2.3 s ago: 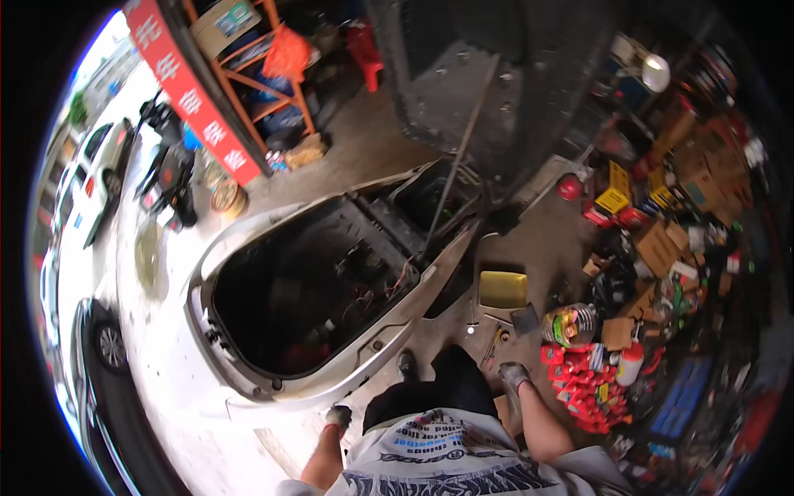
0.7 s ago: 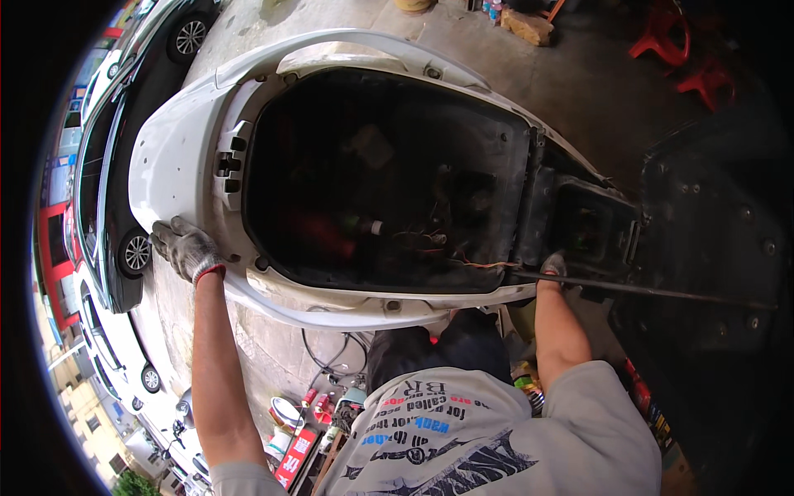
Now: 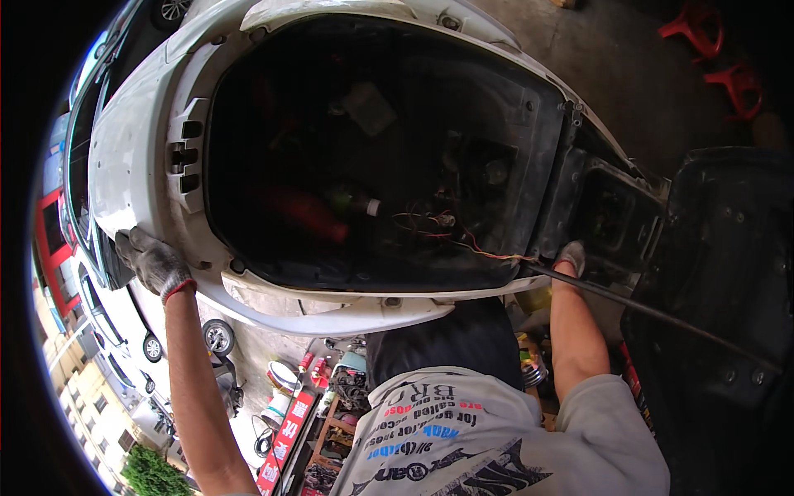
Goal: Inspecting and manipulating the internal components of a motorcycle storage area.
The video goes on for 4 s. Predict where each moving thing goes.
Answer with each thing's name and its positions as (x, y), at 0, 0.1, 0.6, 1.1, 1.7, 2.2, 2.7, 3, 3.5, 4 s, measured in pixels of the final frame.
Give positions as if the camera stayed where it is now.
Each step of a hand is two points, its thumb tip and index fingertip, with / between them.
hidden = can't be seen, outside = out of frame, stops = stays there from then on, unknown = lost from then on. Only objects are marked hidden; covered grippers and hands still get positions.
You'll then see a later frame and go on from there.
right hand: (563, 248)/(568, 253) (563, 247)/(568, 252) (562, 240)/(566, 245) (562, 239)/(565, 243) (563, 237)/(565, 241) (564, 236)/(564, 240) stops

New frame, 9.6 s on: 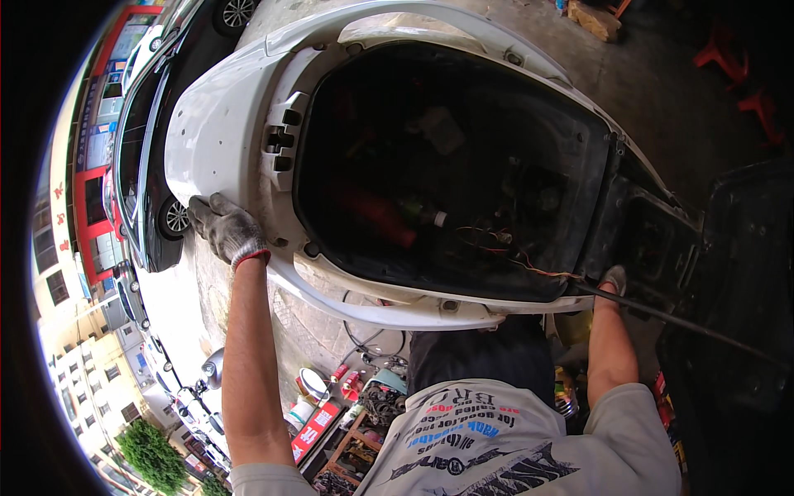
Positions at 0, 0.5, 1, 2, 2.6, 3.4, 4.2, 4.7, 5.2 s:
white scooter with open seat: (536, 202) (536, 201) (536, 203) (537, 203) (537, 201) (545, 208) (558, 219) stops
right hand: (616, 264)/(613, 270) (618, 264)/(614, 267) (619, 263)/(614, 265) (619, 264)/(615, 266) (618, 259)/(615, 265) (556, 342)/(552, 344) (405, 376)/(408, 375) (425, 384)/(420, 382) (441, 388)/(440, 387)

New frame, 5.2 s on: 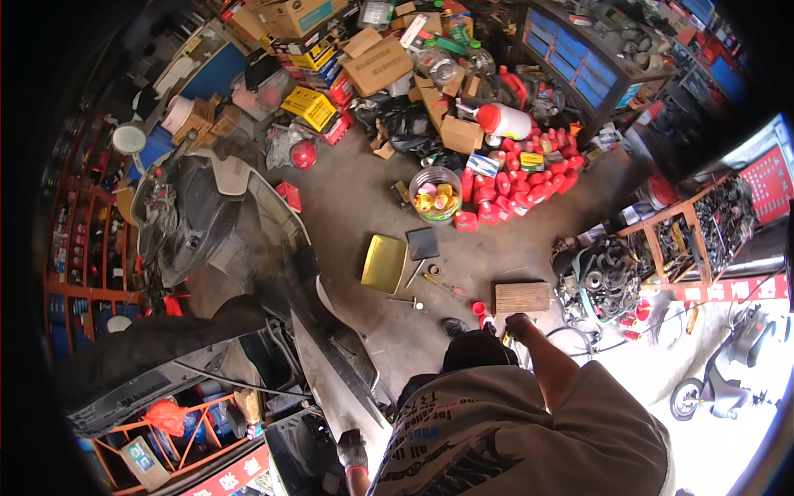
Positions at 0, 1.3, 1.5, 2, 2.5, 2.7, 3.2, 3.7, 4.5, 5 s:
left hand: (357, 431)/(358, 432) (390, 411)/(388, 413) (396, 406)/(395, 407) (424, 397)/(425, 403) (493, 364)/(492, 361) (459, 395)/(460, 398) (441, 399)/(444, 402) (446, 388)/(447, 390) (448, 394)/(448, 395) (446, 397)/(446, 399)
right hand: (508, 329)/(510, 328) (536, 424)/(534, 430) (546, 424)/(541, 428) (584, 403)/(580, 405) (607, 340)/(604, 342) (601, 330)/(598, 332) (590, 346)/(588, 348) (585, 356)/(583, 361) (579, 355)/(579, 356) (578, 359)/(580, 358)

